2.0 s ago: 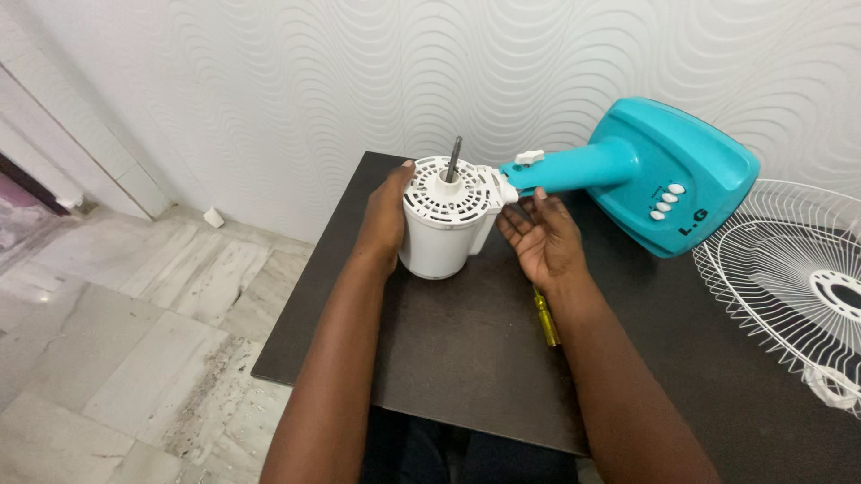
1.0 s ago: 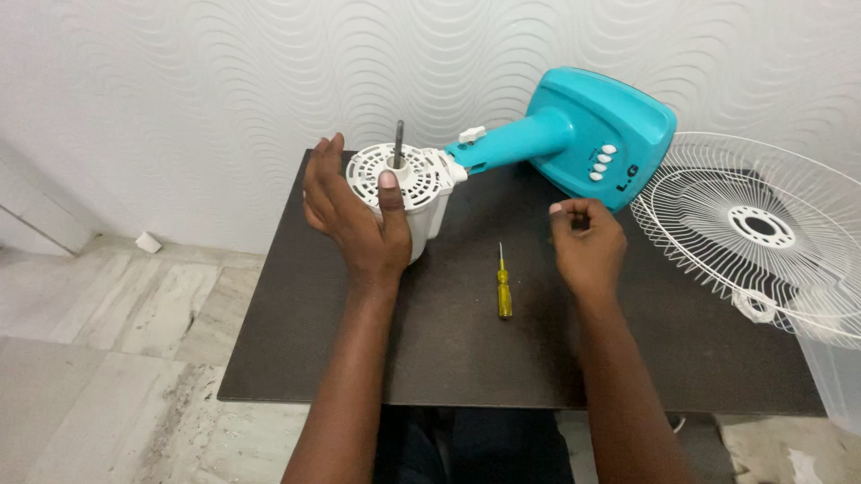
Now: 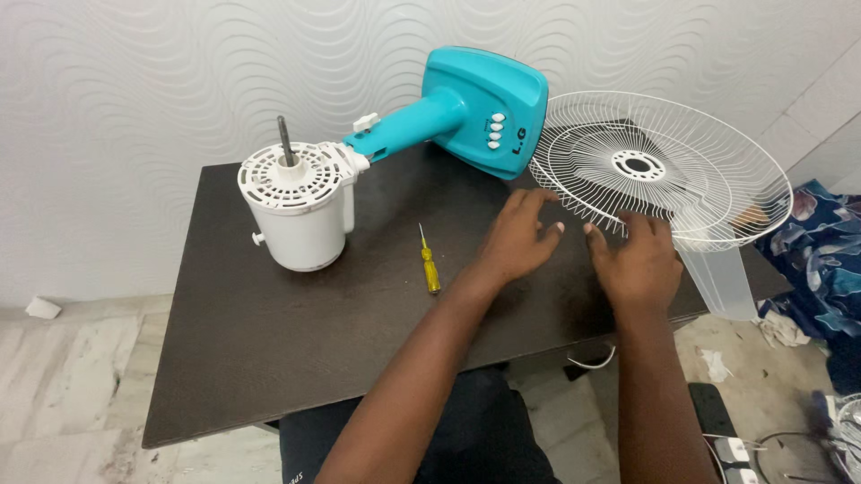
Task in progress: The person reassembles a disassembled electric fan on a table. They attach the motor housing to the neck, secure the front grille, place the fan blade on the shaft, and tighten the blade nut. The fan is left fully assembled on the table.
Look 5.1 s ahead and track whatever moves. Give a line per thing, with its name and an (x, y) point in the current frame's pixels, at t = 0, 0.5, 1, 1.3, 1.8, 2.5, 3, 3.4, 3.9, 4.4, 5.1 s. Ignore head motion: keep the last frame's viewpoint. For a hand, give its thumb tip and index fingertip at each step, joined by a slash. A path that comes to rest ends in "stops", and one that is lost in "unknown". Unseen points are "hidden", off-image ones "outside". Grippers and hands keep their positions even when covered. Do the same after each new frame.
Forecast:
white wire fan grille: (648, 167) (652, 168) (657, 173) (674, 161) (703, 61) (271, 30) (241, 112) (227, 131) (227, 164) (239, 176) (249, 177)
left hand: (559, 228)/(555, 192) (576, 214)/(586, 180) (574, 216)/(583, 197) (582, 214)/(590, 194) (602, 174)/(605, 143) (315, 229)/(290, 214) (311, 266)/(275, 245) (317, 279)/(282, 260) (316, 296)/(292, 287) (326, 311)/(307, 308) (15, 291)/(110, 268)
right hand: (590, 231)/(623, 217) (612, 226)/(628, 222) (615, 226)/(626, 227) (629, 223)/(637, 227) (650, 188)/(669, 183) (358, 205)/(384, 192) (345, 231)/(359, 217) (363, 242)/(375, 226) (380, 237)/(391, 217) (385, 222)/(399, 209) (413, 220)/(417, 198)

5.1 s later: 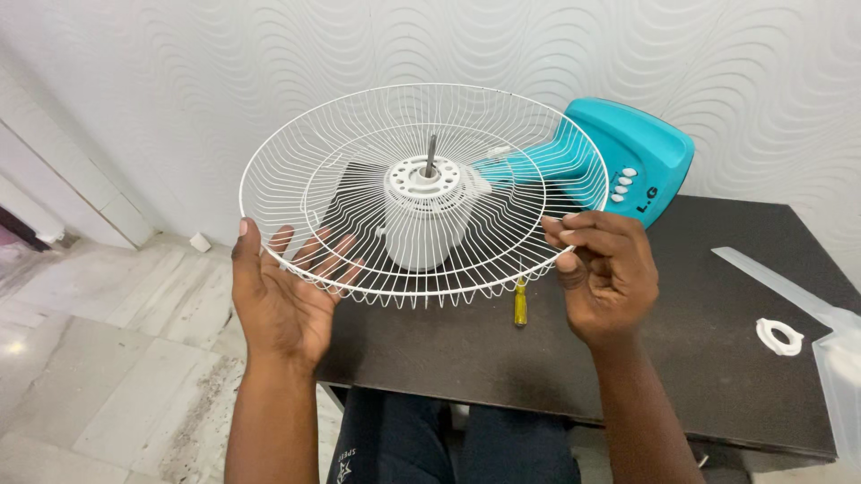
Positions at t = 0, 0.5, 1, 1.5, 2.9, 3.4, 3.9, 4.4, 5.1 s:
left hand: (247, 229)/(295, 227) (279, 244)/(309, 228) (285, 251)/(309, 230) (288, 250)/(312, 228) (354, 267)/(323, 254) (362, 273)/(329, 256) (434, 173)/(406, 120) (433, 206)/(424, 152) (434, 207)/(425, 149)
right hand: (561, 253)/(568, 234) (582, 242)/(594, 214) (599, 233)/(598, 212) (594, 215)/(592, 201) (607, 192)/(591, 183) (600, 194)/(588, 184) (600, 187)/(590, 198) (590, 184)/(577, 204) (571, 215)/(575, 239)

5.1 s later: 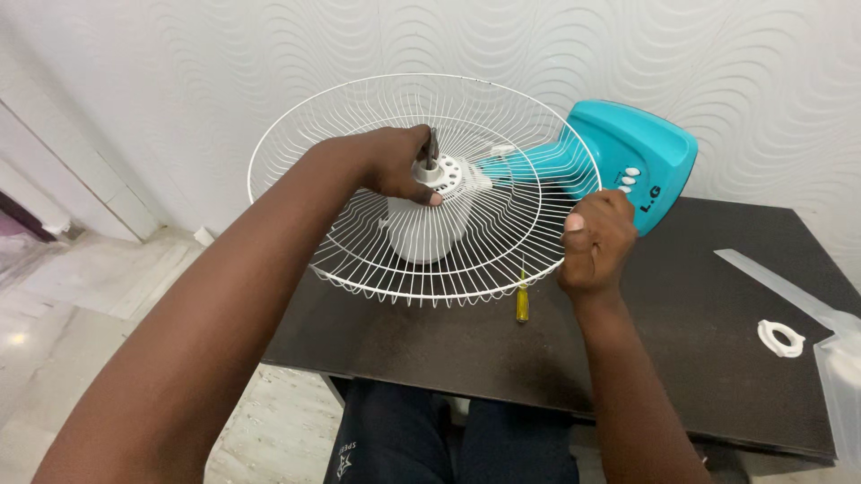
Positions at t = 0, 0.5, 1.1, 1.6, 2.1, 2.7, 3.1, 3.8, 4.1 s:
white plastic locking ring nut: (780, 339) (780, 339) (780, 339) (780, 339) (708, 306) (642, 275) (714, 216) (457, 119) (438, 138)
left hand: (437, 205)/(429, 149) (440, 208)/(430, 163) (445, 205)/(434, 157) (451, 204)/(431, 160) (447, 206)/(429, 158) (449, 204)/(432, 156) (448, 202)/(430, 152) (447, 201)/(430, 143) (445, 204)/(421, 133)
right hand: (572, 214)/(575, 239) (585, 208)/(576, 238) (612, 215)/(594, 180) (649, 263)/(683, 258) (668, 292)/(704, 285) (624, 278)/(647, 266) (702, 209)/(721, 206) (460, 107)/(464, 81) (441, 131)/(447, 105)

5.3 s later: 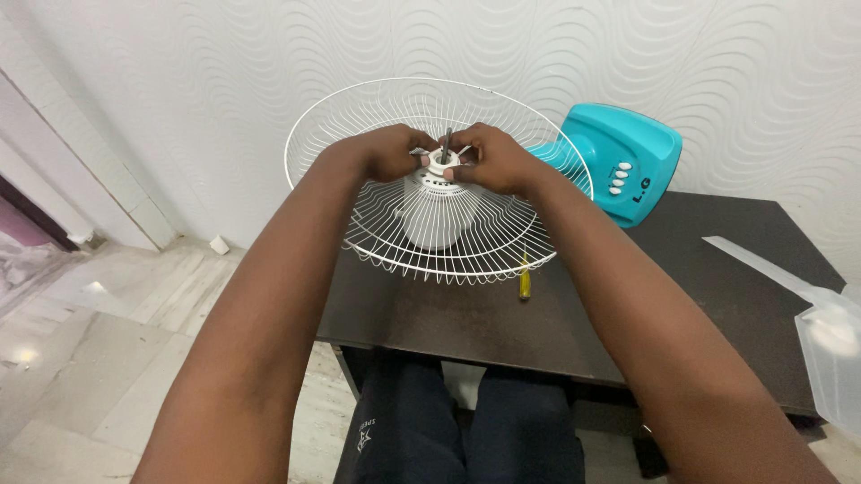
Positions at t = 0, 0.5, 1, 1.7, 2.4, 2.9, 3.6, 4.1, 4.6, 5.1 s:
left hand: (429, 163)/(436, 146) (429, 159)/(426, 149) (433, 181)/(433, 148) (430, 171)/(432, 150) (430, 180)/(430, 149) (430, 183)/(427, 127) (425, 173)/(429, 134) (427, 173)/(429, 134) (417, 167)/(430, 139) (429, 176)/(430, 144)
right hand: (448, 180)/(444, 149) (446, 182)/(451, 153) (445, 180)/(452, 152) (442, 176)/(447, 165) (449, 184)/(470, 167) (461, 153)/(461, 155) (468, 144)/(465, 157) (465, 144)/(473, 167) (468, 148)/(460, 159) (464, 147)/(460, 161)

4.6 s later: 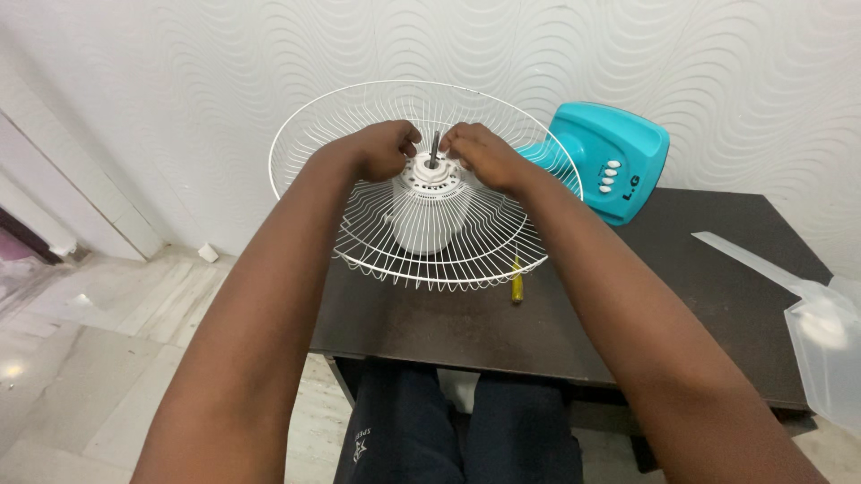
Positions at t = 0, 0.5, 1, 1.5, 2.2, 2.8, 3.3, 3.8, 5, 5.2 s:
left hand: (404, 170)/(416, 141) (416, 179)/(416, 146) (409, 173)/(417, 147) (408, 176)/(417, 149) (410, 180)/(408, 161) (414, 179)/(411, 156) (410, 179)/(427, 160) (416, 186)/(409, 161) (412, 183)/(410, 162) (414, 178)/(416, 155)
right hand: (454, 149)/(447, 160) (450, 148)/(447, 163) (451, 151)/(452, 169) (453, 152)/(441, 153) (451, 191)/(456, 178) (456, 189)/(449, 171) (454, 187)/(437, 153) (452, 191)/(445, 169) (449, 189)/(432, 148) (447, 188)/(428, 150)

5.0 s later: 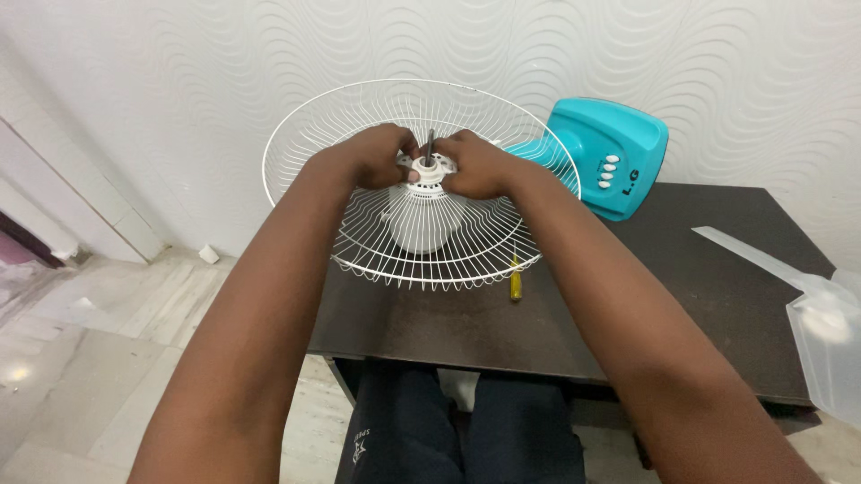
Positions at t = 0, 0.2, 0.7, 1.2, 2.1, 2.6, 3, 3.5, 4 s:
left hand: (412, 181)/(410, 159) (414, 176)/(416, 152) (403, 173)/(409, 157) (418, 182)/(402, 161) (438, 187)/(402, 175) (415, 187)/(408, 159) (407, 181)/(413, 158) (406, 175)/(413, 138) (493, 153)/(518, 113)
right hand: (449, 186)/(431, 145) (447, 186)/(427, 146) (445, 183)/(431, 149) (446, 182)/(433, 152) (452, 176)/(434, 151) (461, 174)/(448, 166) (457, 179)/(446, 168) (469, 188)/(457, 170) (606, 124)/(611, 141)

